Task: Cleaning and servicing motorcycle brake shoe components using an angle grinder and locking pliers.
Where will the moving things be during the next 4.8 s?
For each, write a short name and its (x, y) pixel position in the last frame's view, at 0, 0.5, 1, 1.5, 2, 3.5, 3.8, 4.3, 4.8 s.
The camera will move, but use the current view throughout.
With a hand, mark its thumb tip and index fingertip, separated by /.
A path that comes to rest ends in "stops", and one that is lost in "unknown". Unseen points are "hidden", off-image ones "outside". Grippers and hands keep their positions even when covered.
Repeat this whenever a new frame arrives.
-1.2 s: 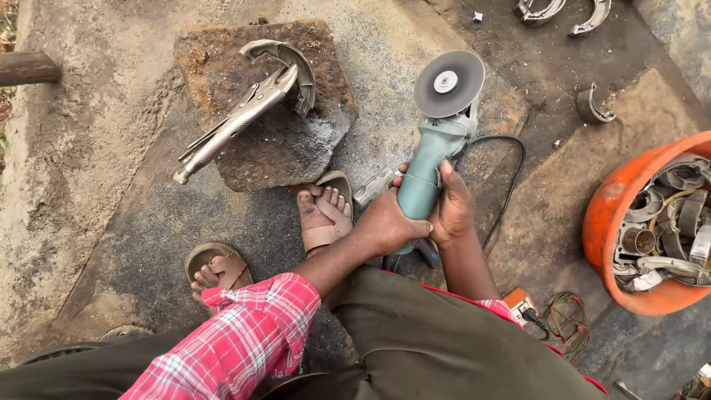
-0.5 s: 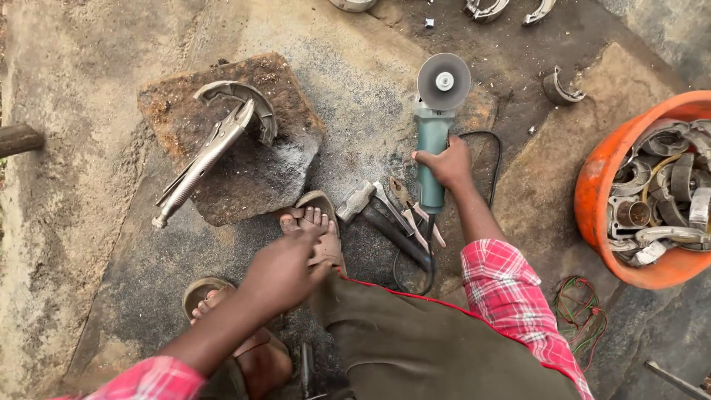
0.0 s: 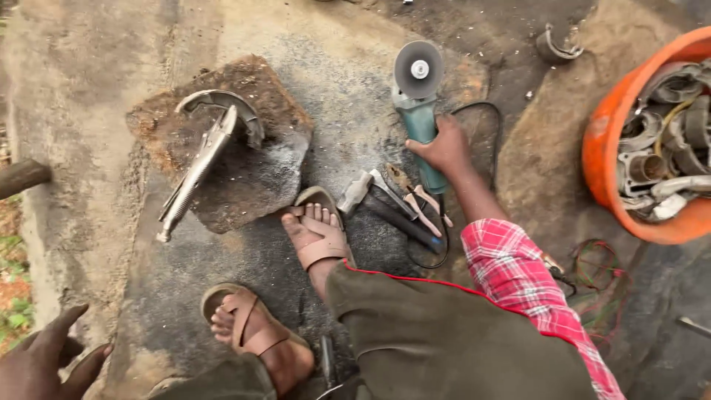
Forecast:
curved metal brake shoe: outside outside outside (309, 73) (348, 77) (348, 77) (348, 77) (348, 77) hidden
black rag: hidden hidden hidden hidden hidden (416, 167) (400, 260) (219, 269) hidden
left hand: (100, 353)/(71, 312) (124, 348)/(95, 312) (132, 345)/(106, 295) (132, 366)/(114, 309) (130, 339)/(100, 300) (50, 378)/(21, 343) (216, 375)/(155, 303) (281, 280)/(196, 239) (333, 224)/(414, 192)
right hand: (408, 144)/(430, 129) (407, 150)/(436, 131) (323, 45)/(318, 37) (323, 112)/(325, 94) (403, 285)/(411, 273) (413, 155)/(426, 153) (396, 233)/(383, 227) (368, 217)/(291, 177) (362, 283)/(375, 222)

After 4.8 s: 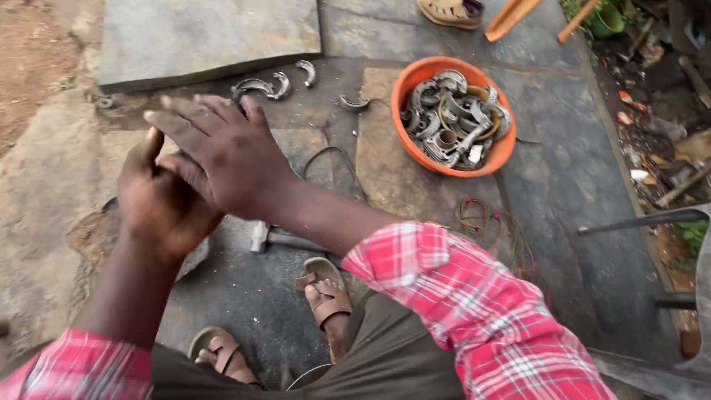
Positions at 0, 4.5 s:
right hand: (170, 154)/(164, 116) (475, 84)/(472, 76)

